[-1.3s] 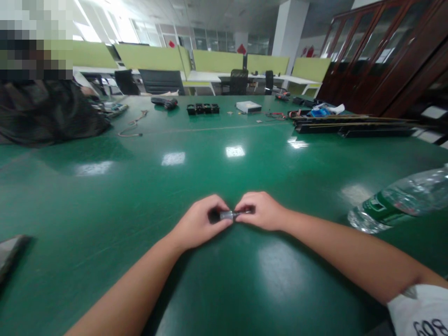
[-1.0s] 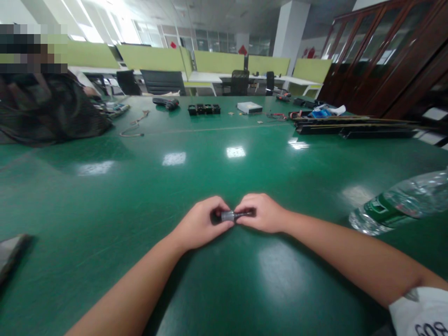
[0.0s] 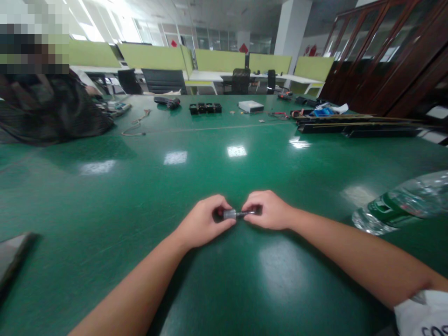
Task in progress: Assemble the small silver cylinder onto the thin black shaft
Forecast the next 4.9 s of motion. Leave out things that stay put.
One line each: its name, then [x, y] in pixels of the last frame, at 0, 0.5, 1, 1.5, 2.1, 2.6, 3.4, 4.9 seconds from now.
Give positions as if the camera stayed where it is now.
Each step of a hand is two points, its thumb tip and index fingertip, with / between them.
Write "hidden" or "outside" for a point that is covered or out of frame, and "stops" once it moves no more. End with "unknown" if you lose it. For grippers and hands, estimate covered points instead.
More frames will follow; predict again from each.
thin black cap piece: [249, 213] [261, 207] [250, 209] [249, 216] [250, 215] [251, 215] [256, 213] [250, 214]
right hand: [247, 218]/[244, 216] [258, 216]/[256, 213] [245, 216]/[242, 209] [244, 223]/[239, 218] [247, 221]/[241, 218] [248, 220]/[243, 218] [253, 219]/[253, 216] [244, 221]/[239, 218]

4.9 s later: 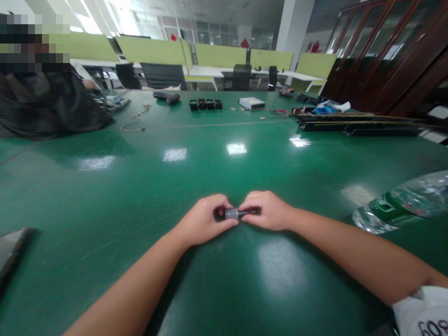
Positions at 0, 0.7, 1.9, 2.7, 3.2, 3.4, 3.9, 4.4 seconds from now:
thin black cap piece: [250, 212] [250, 213] [263, 204] [251, 211] stops
right hand: [244, 219]/[239, 215] [245, 219]/[240, 216] [258, 213]/[258, 211] [248, 217]/[242, 213] [243, 221]/[238, 217] [244, 220]/[239, 217] [246, 219]/[241, 216] [247, 219]/[244, 216]

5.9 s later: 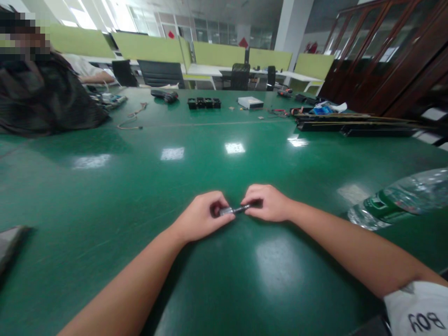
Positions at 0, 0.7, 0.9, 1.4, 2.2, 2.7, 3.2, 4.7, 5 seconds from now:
right hand: [246, 212]/[242, 208] [243, 216]/[236, 212] [242, 216]/[236, 212] [242, 216]/[236, 213] [244, 215]/[239, 213] [243, 217]/[241, 213] [257, 212]/[256, 209] [243, 217]/[236, 212] [243, 216]/[236, 212]

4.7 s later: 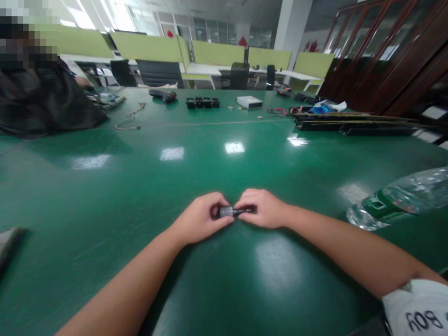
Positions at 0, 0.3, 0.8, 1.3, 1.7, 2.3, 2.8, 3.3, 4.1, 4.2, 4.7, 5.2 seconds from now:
thin black cap piece: [246, 210] [246, 210] [246, 209] [248, 210] [254, 207] [256, 203] [250, 207] [245, 206] stops
right hand: [241, 217]/[234, 213] [241, 217]/[234, 213] [240, 218]/[237, 213] [243, 217]/[243, 214] [250, 215]/[252, 212] [251, 212]/[252, 209] [247, 214]/[241, 211] [239, 214]/[234, 210] stops

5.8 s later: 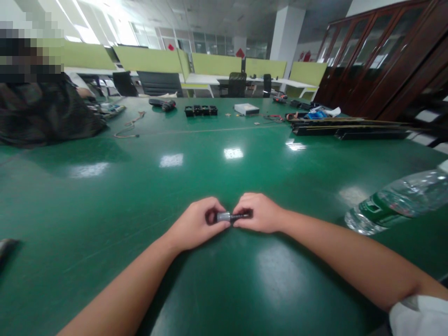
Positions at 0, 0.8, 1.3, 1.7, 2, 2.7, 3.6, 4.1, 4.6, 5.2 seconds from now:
thin black cap piece: [243, 216] [256, 207] [244, 215] [244, 215] [244, 216] [244, 216] [246, 215] [246, 216] [259, 203] [243, 216]
right hand: [234, 226]/[234, 219] [251, 216]/[251, 213] [239, 223]/[233, 219] [239, 223]/[233, 220] [239, 223]/[233, 220] [238, 225]/[235, 220] [242, 222]/[238, 221] [242, 223]/[240, 220] [253, 212]/[253, 209] [238, 224]/[235, 219]

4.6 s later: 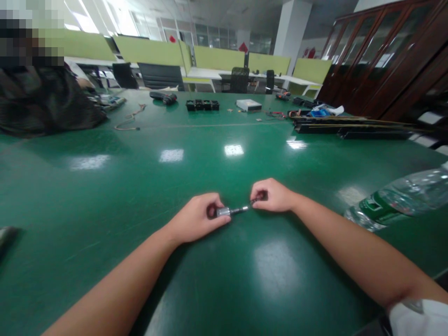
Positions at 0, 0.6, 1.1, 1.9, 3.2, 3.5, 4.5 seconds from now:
thin black cap piece: [258, 199] [243, 211] [243, 210] [244, 212] [245, 211] [254, 203] [244, 210]
right hand: [252, 207]/[252, 205] [238, 218]/[234, 214] [236, 218]/[233, 215] [238, 218]/[233, 216] [240, 218]/[240, 215] [250, 210]/[249, 209] [239, 217]/[234, 213]

